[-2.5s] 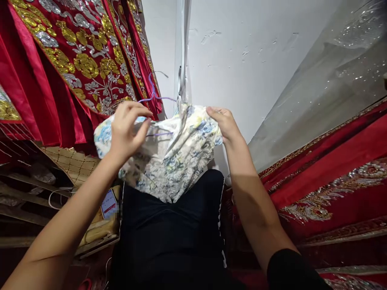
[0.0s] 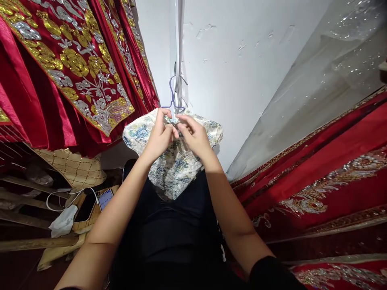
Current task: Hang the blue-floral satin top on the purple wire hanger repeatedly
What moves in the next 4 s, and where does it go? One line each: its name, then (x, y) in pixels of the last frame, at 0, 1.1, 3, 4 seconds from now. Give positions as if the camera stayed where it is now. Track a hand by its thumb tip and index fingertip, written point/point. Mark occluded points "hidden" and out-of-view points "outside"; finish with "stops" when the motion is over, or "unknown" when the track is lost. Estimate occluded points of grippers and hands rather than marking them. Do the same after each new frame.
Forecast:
blue-floral satin top: (173, 153) (186, 158) (197, 176) (166, 167)
purple wire hanger: (174, 107) (182, 122) stops
left hand: (176, 131)/(172, 118) (170, 132)/(158, 112) (174, 187)/(165, 184) (139, 131)/(140, 138)
right hand: (180, 126)/(176, 120) (225, 155)/(222, 155) (211, 150)/(212, 149) (181, 146)/(180, 148)

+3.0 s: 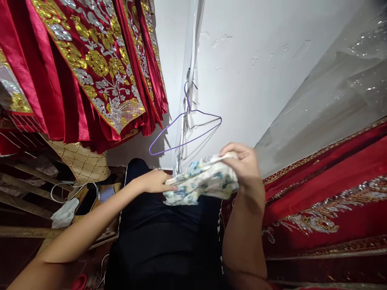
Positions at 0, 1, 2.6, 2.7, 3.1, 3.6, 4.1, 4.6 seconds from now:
blue-floral satin top: (201, 180) (170, 169) (183, 151) (179, 148) (153, 198) (189, 152) (180, 160) (168, 157)
purple wire hanger: (187, 127) (187, 127) (179, 105) (159, 106) (148, 135) (213, 113) (186, 121) (186, 121)
left hand: (177, 189)/(169, 186) (148, 132)/(148, 139) (153, 112)/(151, 118) (153, 112)/(148, 117) (167, 123)/(169, 134) (155, 128)/(164, 136) (159, 160)/(160, 158) (159, 163)/(161, 161)
right hand: (219, 156)/(220, 155) (187, 149)/(186, 152) (238, 106)/(224, 109) (228, 103)/(211, 106) (191, 136)/(184, 132) (244, 133)/(239, 138) (241, 151)/(239, 149) (173, 170)/(175, 181)

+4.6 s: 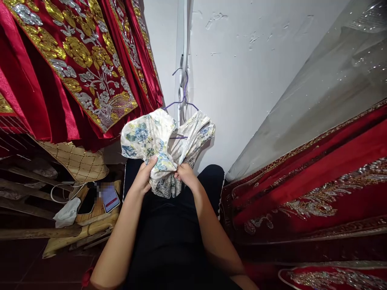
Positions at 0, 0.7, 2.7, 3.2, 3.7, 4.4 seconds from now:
blue-floral satin top: (166, 151) (179, 146) (179, 167) (183, 172) (164, 164) (166, 161)
left hand: (157, 158)/(158, 156) (175, 173)/(174, 177) (170, 143)/(171, 146) (180, 154)/(180, 163) (131, 162)/(128, 165) (141, 136)/(137, 139)

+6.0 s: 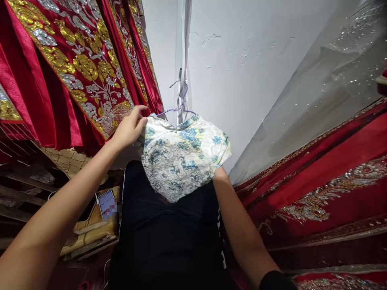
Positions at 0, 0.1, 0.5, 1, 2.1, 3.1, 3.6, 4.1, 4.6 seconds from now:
blue-floral satin top: (181, 155) (182, 156) (184, 152) (189, 148) (167, 160) (178, 161) (177, 154) (177, 157) (176, 160)
purple wire hanger: (180, 114) (179, 115) (186, 103) (206, 98) (152, 118) (176, 130) stops
left hand: (147, 122)/(149, 112) (144, 123)/(145, 119) (156, 101)/(157, 99) (156, 108)/(156, 104) (152, 105)/(149, 115) (175, 185)/(174, 193) (178, 181)/(172, 173) (174, 129)/(159, 123) (181, 140)/(170, 136)

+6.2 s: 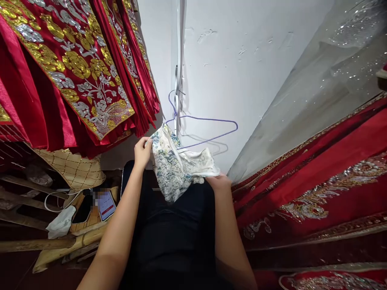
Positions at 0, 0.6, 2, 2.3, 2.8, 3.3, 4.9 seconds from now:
blue-floral satin top: (177, 165) (166, 179) (166, 169) (166, 172) (176, 162) (177, 159) (173, 148)
purple wire hanger: (189, 129) (189, 129) (189, 129) (178, 131) (174, 124) (170, 122) (194, 106)
left hand: (151, 141)/(153, 142) (144, 163)/(144, 164) unknown
right hand: (213, 161)/(207, 154) (190, 160)/(188, 163) (191, 146)/(187, 147) (186, 152)/(181, 153) (216, 140)/(216, 135) (212, 140)/(201, 139) (204, 137)/(220, 114)

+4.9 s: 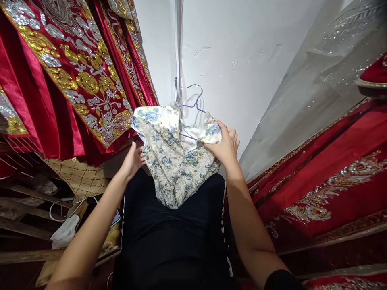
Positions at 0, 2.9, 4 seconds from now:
purple wire hanger: (193, 114) (179, 130) (179, 130)
left hand: (139, 141)/(150, 146) (182, 191)/(183, 193) (131, 152)/(130, 156)
right hand: (204, 143)/(218, 121) (184, 146)/(182, 152) (175, 167)/(174, 173)

